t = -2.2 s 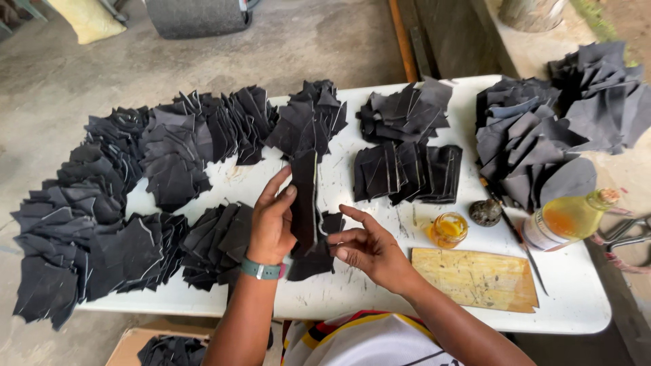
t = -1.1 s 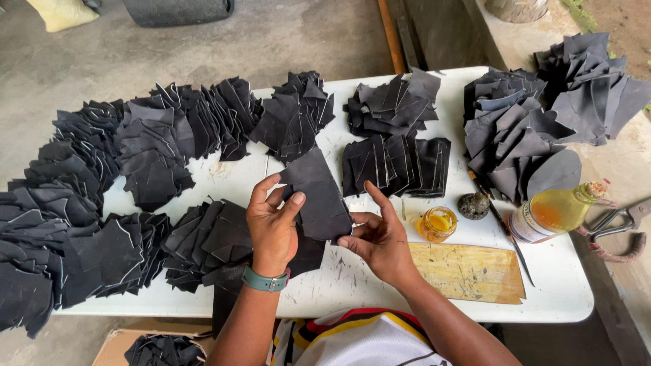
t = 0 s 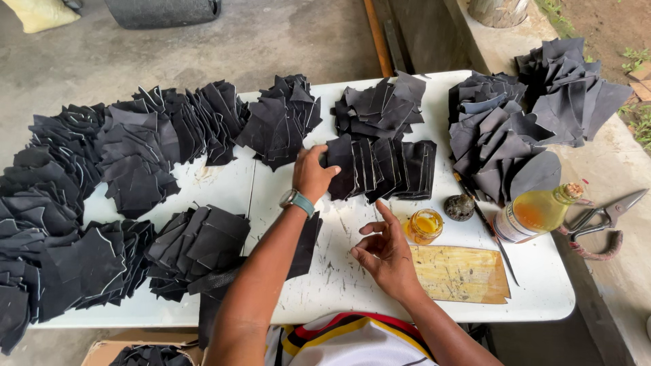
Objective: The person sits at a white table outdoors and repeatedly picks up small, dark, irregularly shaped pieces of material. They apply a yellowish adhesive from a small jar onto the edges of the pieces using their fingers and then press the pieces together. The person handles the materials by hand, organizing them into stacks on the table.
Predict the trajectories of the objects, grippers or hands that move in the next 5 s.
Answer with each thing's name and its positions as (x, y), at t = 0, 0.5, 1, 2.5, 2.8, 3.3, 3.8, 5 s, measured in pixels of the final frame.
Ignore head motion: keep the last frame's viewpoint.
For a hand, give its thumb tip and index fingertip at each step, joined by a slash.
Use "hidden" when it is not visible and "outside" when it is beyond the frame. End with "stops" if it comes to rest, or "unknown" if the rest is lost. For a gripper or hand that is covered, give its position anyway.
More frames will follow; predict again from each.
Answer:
bunch of black fabric pieces: (213, 303) (213, 303) (213, 303) (215, 297) (218, 296) (232, 286) (276, 258) (319, 169)
bunch of black fabric pieces: (304, 247) (304, 247) (304, 247) (294, 244) (299, 237) (310, 226) (310, 226) (307, 246)
left hand: (336, 168)/(324, 148) (297, 237)/(278, 212) (295, 252)/(276, 217) (230, 310)/(196, 302) (227, 303)/(200, 290) (237, 289)/(237, 273) (284, 261)/(282, 244) (308, 243)/(292, 224)
right hand: (354, 253)/(379, 204) (347, 258)/(354, 220) (348, 257)/(359, 212) (282, 292)/(266, 239) (271, 287)/(252, 235) (281, 270)/(271, 218) (309, 268)/(316, 208) (355, 259)/(365, 215)

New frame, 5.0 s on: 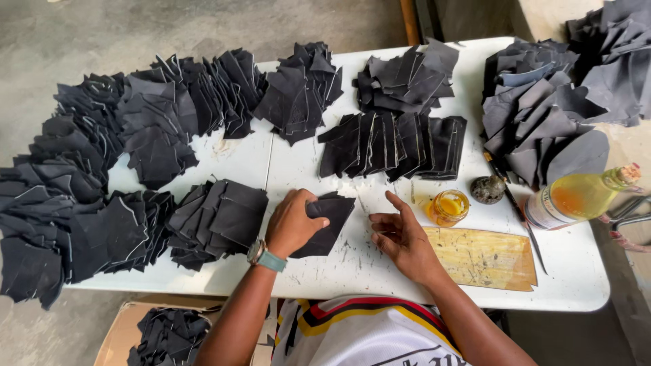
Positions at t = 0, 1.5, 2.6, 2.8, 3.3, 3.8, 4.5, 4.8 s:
bunch of black fabric pieces: (324, 223) (360, 235) (360, 241) (363, 236) (333, 142) stops
bunch of black fabric pieces: (238, 215) (238, 215) (238, 215) (238, 215) (238, 215) (238, 215) (238, 215) (267, 228)
left hand: (327, 219)/(311, 200) (357, 225)/(360, 207) (357, 217)/(346, 199) (360, 230)/(351, 209) (330, 138)/(320, 114) (339, 215)/(331, 198) (247, 233)/(214, 215) (254, 237)/(248, 231)
right hand: (374, 238)/(386, 193) (365, 234)/(383, 179) (372, 234)/(395, 182) (375, 224)/(402, 176) (364, 244)/(366, 228) (363, 246)/(374, 193) (369, 243)/(384, 187) (369, 239)/(383, 184)

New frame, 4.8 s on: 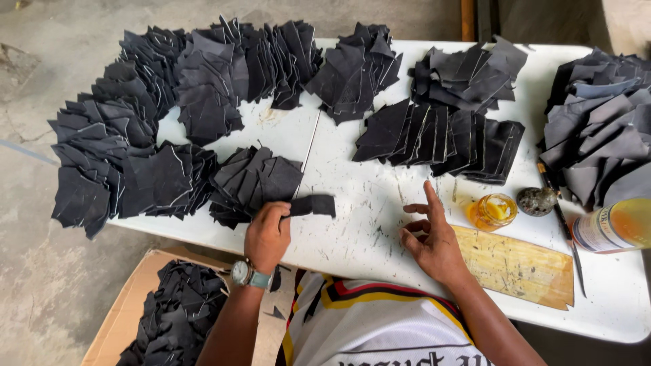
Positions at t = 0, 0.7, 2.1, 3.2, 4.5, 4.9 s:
bunch of black fabric pieces: (306, 206) (299, 191) (367, 235) (395, 237) (396, 242) (391, 236)
left hand: (288, 214)/(283, 207) (289, 203)/(274, 185) (353, 242)/(349, 235) (361, 241)/(381, 220) (366, 254)/(364, 255) (388, 246)/(392, 236)
right hand: (404, 235)/(430, 182) (406, 242)/(432, 190) (397, 243)/(426, 189) (394, 247)/(400, 195) (464, 240)/(480, 201) (486, 237)/(495, 222)

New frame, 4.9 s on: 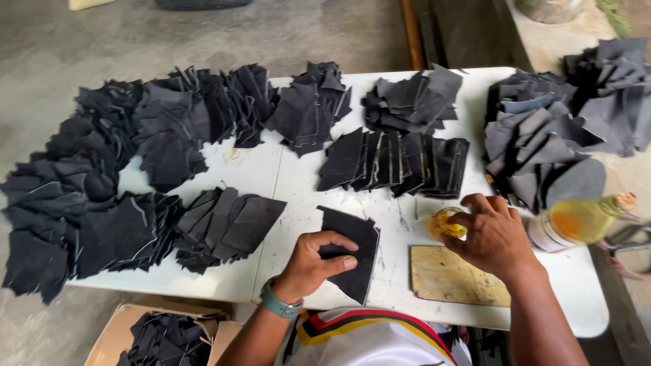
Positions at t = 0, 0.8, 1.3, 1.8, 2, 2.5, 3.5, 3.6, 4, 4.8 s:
bunch of black fabric pieces: (351, 252) (353, 239) (365, 242) (364, 247) (362, 241) (364, 239) (351, 221) (352, 220) (352, 235) (356, 239)
left hand: (354, 262)/(356, 251) (354, 240)/(355, 217) (365, 246)/(371, 215) (367, 248)/(372, 216) (363, 245)/(369, 213) (364, 243)/(365, 213) (351, 228)/(345, 198) (351, 228)/(345, 199) (354, 238)/(354, 207) (356, 246)/(357, 215)
right hand: (445, 240)/(451, 225) (457, 255)/(458, 221) (451, 257)/(456, 224) (415, 248)/(401, 211) (410, 263)/(420, 229) (394, 271)/(407, 232) (376, 273)/(393, 233) (379, 269)/(394, 229) (388, 272)/(392, 226) (443, 244)/(446, 220)

